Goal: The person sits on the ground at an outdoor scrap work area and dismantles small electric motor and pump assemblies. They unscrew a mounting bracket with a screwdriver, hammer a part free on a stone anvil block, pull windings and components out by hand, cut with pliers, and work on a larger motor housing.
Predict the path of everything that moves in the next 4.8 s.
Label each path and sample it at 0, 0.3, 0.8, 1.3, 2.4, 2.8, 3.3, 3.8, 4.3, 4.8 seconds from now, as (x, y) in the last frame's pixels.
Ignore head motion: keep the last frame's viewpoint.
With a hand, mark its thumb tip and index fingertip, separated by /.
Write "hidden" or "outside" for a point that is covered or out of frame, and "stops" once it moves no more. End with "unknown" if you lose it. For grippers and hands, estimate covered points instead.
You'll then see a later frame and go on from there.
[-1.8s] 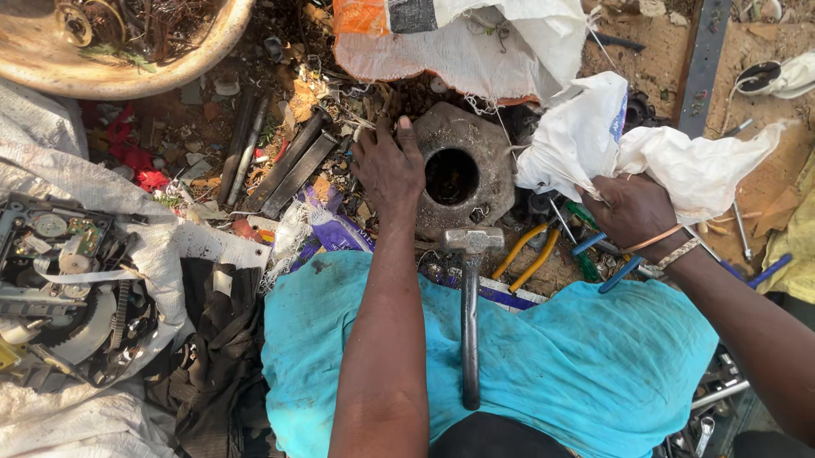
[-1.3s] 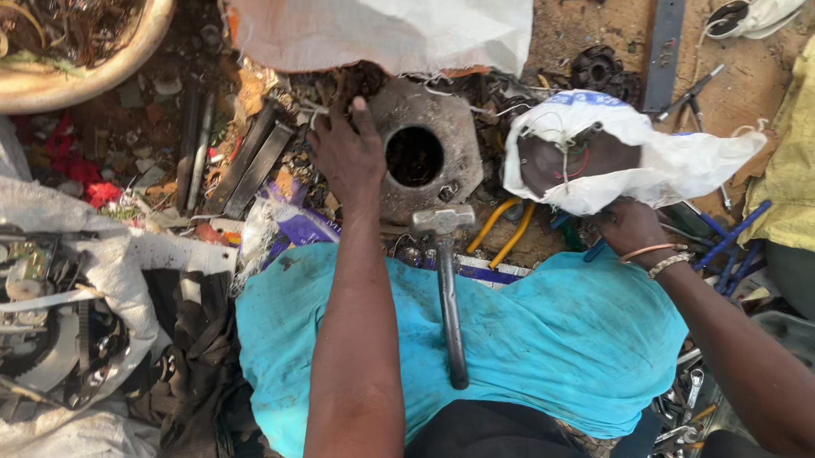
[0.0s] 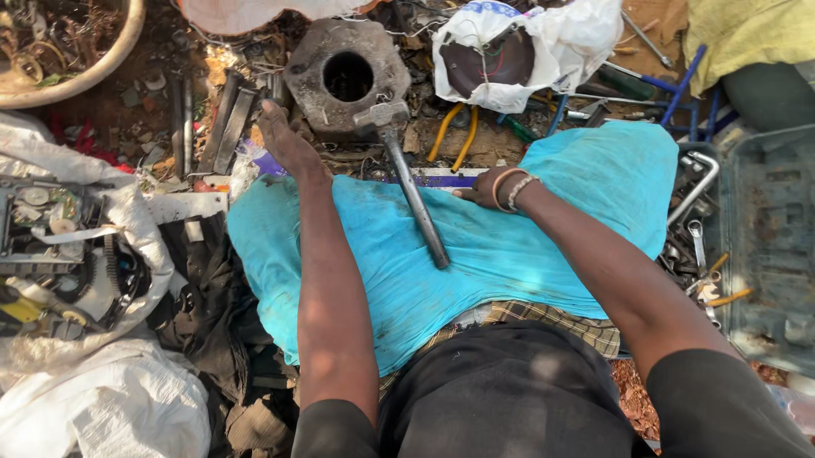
blue-handled metal snips: (558, 114) (558, 114) (592, 88) (630, 59) (480, 117) (475, 109) (470, 110) (464, 115) (459, 115) (458, 102)
left hand: (255, 92)/(271, 88) (249, 97)/(275, 88) (279, 76)/(287, 80) (291, 75)/(294, 76) (345, 68)/(333, 74) (344, 63)/(333, 70) (348, 59)/(339, 64) (357, 52)/(346, 59) (425, 117)/(405, 112) (433, 125)/(420, 120)
right hand: (440, 197)/(475, 205) (436, 197)/(450, 186) (542, 95)/(565, 89) (634, 20)/(633, 30) (506, 120)/(476, 100) (483, 99)/(461, 87) (479, 93)/(455, 98) (462, 116)/(442, 104) (450, 138)/(437, 112) (462, 126)/(444, 110)

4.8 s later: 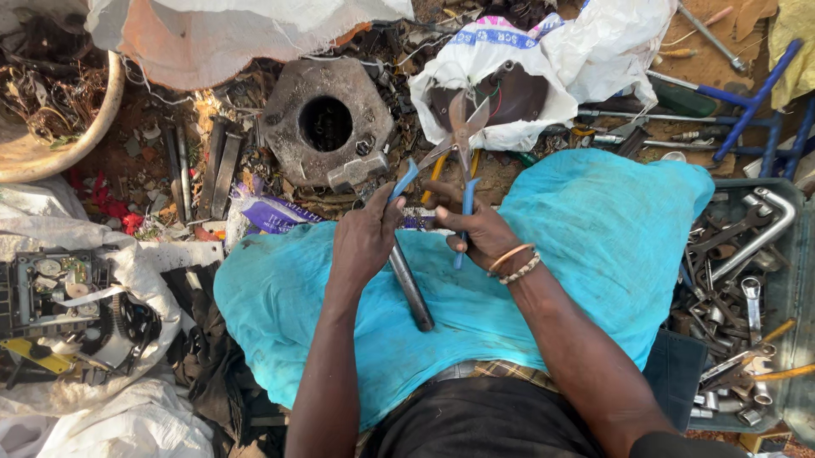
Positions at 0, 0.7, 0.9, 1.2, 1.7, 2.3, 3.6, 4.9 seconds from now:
white plastic bag with blue print: (558, 66) (558, 66) (558, 67) (558, 68) (560, 66) (563, 58) (555, 61) (390, 50)
round brown motor housing: (492, 97) (492, 97) (492, 97) (492, 97) (492, 97) (492, 97) (476, 114) (308, 126)
blue-handled metal snips: (452, 148) (471, 165) (469, 155) (470, 154) (473, 151) (463, 193) (528, 200) (485, 156)
left hand: (403, 203)/(395, 189) (481, 70)/(473, 81) (493, 62)/(489, 69) (503, 61)/(470, 56) (487, 64)/(458, 48) (487, 25)/(460, 5) (483, 60)/(470, 61) (229, 100)/(250, 95)
right hand: (432, 209)/(421, 177) (450, 222)/(441, 161) (452, 207)/(432, 146) (454, 171)/(428, 127) (458, 162)/(419, 131) (452, 212)/(426, 193) (520, 237)/(521, 182) (439, 58)/(419, 55)

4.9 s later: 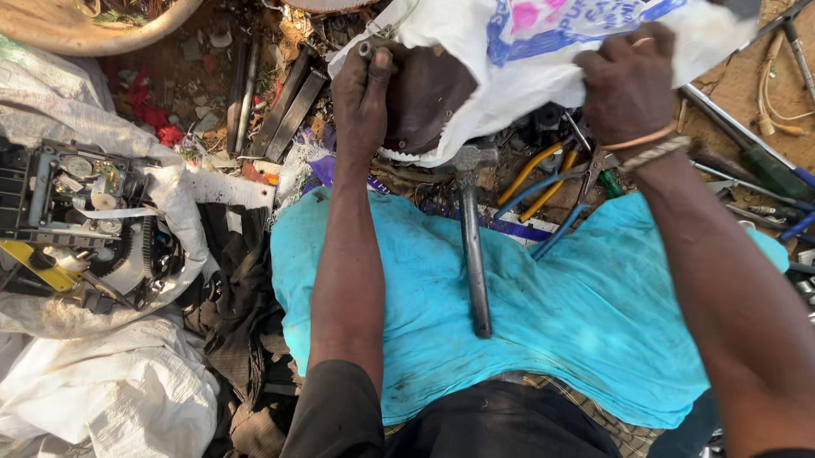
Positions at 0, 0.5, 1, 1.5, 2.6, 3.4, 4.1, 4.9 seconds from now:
white plastic bag with blue print: (554, 51) (653, 22) (802, 51) outside stops
round brown motor housing: (420, 99) (409, 90) (418, 77) (417, 84) (417, 84) (417, 84) (404, 74) (406, 76)
blue-handled metal snips: (579, 184) (579, 184) (579, 184) (579, 184) (579, 184) (576, 188) (584, 176) (595, 167)
thin red and green wires: hidden (346, 109) (374, 97) (397, 86) (397, 86) (397, 86) hidden hidden
left hand: (383, 53)/(396, 52) (319, 62)/(361, 68) (445, 63)/(430, 53) (443, 190)/(435, 189) (354, 245)/(313, 219) (346, 258)/(329, 239) (405, 95)/(391, 76) (400, 89)/(388, 85)
right hand: (600, 76)/(580, 66) (762, 55)/(741, 47) (776, 106)/(768, 97) (619, 226)/(619, 217) (506, 248)/(522, 242) (505, 246)/(532, 239) (530, 213)/(560, 194) (543, 220)/(567, 162)

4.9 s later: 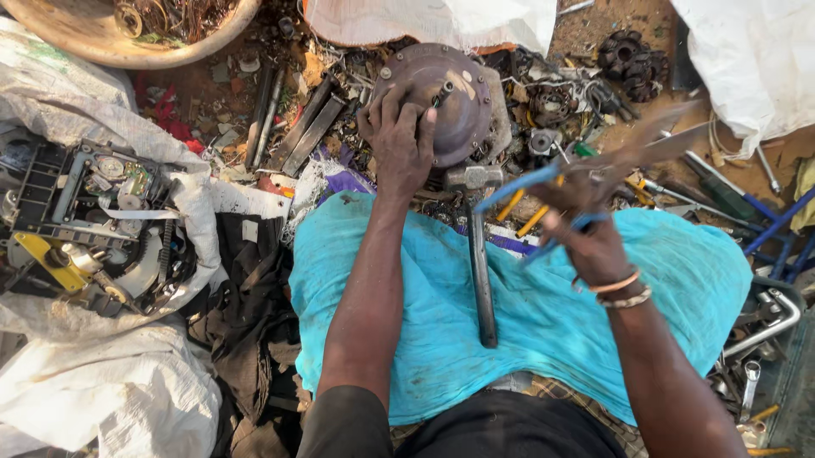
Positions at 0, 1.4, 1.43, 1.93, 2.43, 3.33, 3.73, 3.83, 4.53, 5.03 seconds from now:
round brown motor housing: (433, 104) (437, 97) stops
blue-handled metal snips: (588, 178) (450, 151) (449, 154) (552, 186) (632, 212) (698, 138) stops
green-handled screwdriver with bare steel shaft: (586, 183) (586, 183) (586, 183) (586, 183) (586, 183) (586, 183) (600, 166) (618, 168) (527, 178) (653, 165)
thin red and green wires: hidden (414, 93) (412, 88) (198, 311) hidden hidden hidden hidden hidden hidden
left hand: (433, 112)/(421, 109) (403, 92)/(406, 104) (398, 91)/(401, 102) (190, 340)/(186, 343) (76, 455)/outside (471, 79)/(469, 65) (468, 85)/(461, 54) (463, 89)/(460, 54) (452, 98)/(448, 66) (457, 95)/(444, 69)
right hand: (552, 216)/(567, 172) (461, 183)/(462, 177) (462, 186)/(460, 178) unknown

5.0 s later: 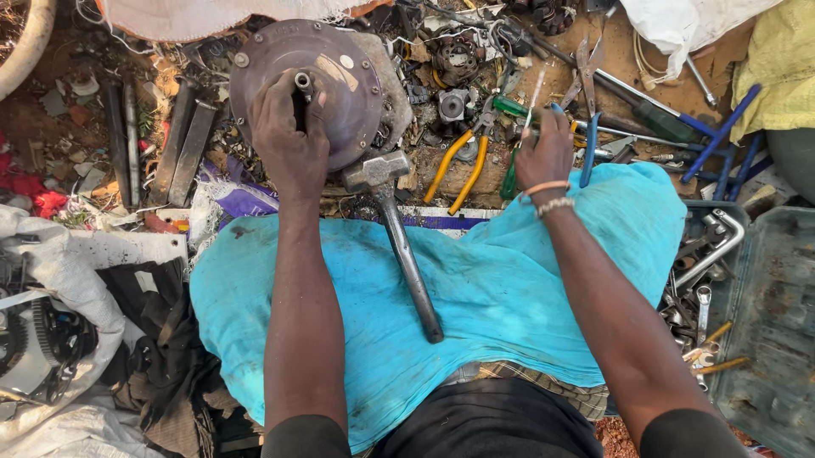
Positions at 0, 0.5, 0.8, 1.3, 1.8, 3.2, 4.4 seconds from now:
green-handled screwdriver with bare steel shaft: (520, 150) (446, 174) stops
green-handled screwdriver with yellow shaft: (532, 116) (580, 37) (473, 141) (406, 165) (404, 157) (397, 159) (364, 69)
right hand: (524, 125)/(533, 107) (570, 49)/(584, 37) (514, 165)/(493, 146) (438, 197)/(428, 193) (432, 196)/(428, 182) (413, 187)/(408, 183) (345, 105)/(352, 99)

